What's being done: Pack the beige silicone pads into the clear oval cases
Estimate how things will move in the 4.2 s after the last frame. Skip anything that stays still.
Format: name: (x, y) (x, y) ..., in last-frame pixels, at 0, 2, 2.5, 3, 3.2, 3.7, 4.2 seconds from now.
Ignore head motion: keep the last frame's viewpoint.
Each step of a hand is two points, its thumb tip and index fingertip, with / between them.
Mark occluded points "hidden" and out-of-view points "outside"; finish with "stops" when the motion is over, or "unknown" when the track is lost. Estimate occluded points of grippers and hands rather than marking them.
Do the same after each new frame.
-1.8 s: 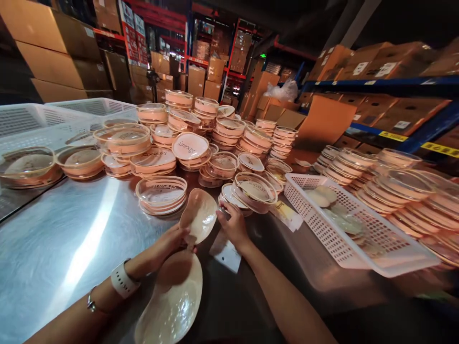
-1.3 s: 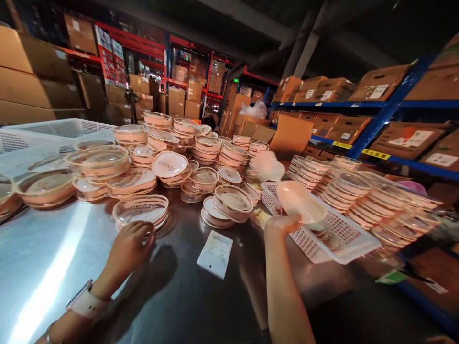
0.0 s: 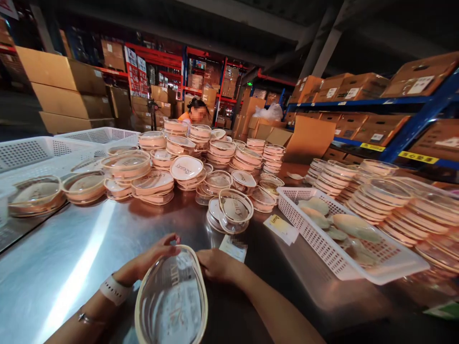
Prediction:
clear oval case: (171, 298) (81, 226) stops
clear oval case: (235, 208) (184, 235) (193, 228) (195, 228) (198, 232) (188, 243) (184, 236)
beige silicone pad pair: hidden (184, 240) (193, 232) (189, 236) (188, 237) (184, 241) (188, 235)

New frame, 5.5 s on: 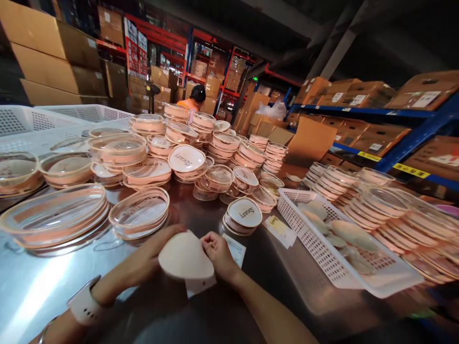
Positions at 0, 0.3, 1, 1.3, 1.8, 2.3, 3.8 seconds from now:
beige silicone pad pair: (186, 256) (182, 263) (171, 281) (168, 295) (167, 298) (171, 289) (172, 274)
yellow and white sachet: hidden (207, 236) (222, 210) (198, 227) (193, 230) (198, 227) (185, 232)
right hand: (195, 241)/(199, 246) (219, 221)/(218, 226) (236, 214)/(237, 218) (207, 245)/(208, 242) (202, 251)/(199, 247) (206, 249)/(205, 243) (193, 259)/(185, 254)

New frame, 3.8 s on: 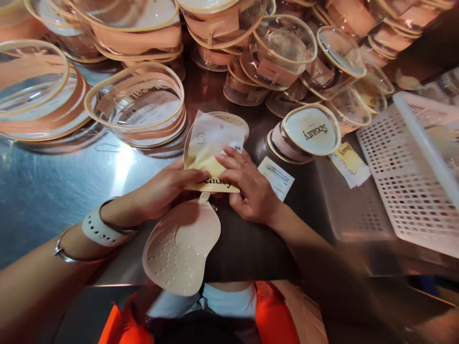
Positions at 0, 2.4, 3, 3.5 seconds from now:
clear oval case: (136, 103) (136, 103) (136, 103) (173, 120)
beige silicone pad pair: (195, 205) (248, 151) (246, 154) (253, 157)
yellow and white sachet: (214, 153) (292, 150) (288, 148) hidden
left hand: (213, 175)/(215, 166) (208, 192)/(207, 132) (208, 175)/(205, 125) (166, 133)/(182, 126)
right hand: (225, 190)/(213, 183) (229, 178)/(240, 152) (233, 187)/(237, 149) (254, 171)/(252, 153)

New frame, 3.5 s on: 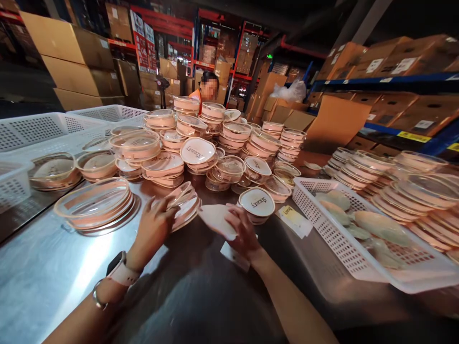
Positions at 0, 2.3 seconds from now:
clear oval case: (179, 205) (206, 221)
beige silicone pad pair: (218, 220) (206, 224)
left hand: (174, 212)/(182, 208) (187, 224)/(189, 203)
right hand: (220, 227)/(217, 218) (231, 216)/(237, 231)

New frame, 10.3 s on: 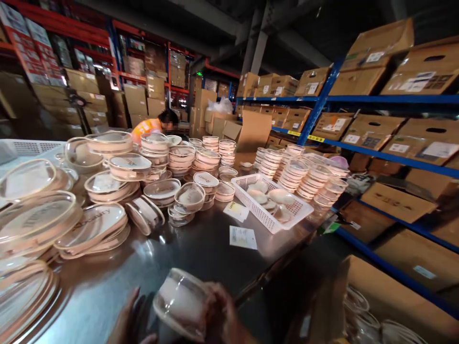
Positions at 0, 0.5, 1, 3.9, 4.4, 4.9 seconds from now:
clear oval case: hidden hidden (148, 295) (53, 301) stops
beige silicone pad pair: hidden hidden hidden (143, 296) (142, 286) (135, 317)

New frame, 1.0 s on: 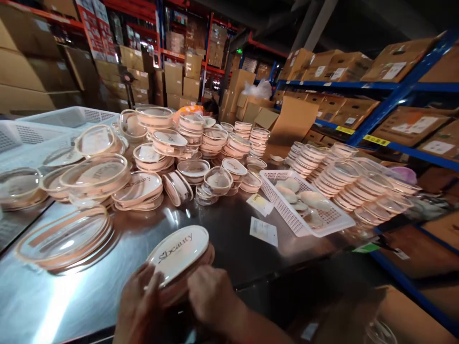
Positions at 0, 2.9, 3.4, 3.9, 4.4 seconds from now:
clear oval case: (179, 260) (114, 242) stops
beige silicone pad pair: hidden (175, 259) (175, 250) (169, 274) (174, 270)
right hand: (193, 283)/(192, 295) (195, 259)/(195, 268) (188, 256)/(187, 270) (171, 287)/(163, 289) (171, 283)/(167, 294)

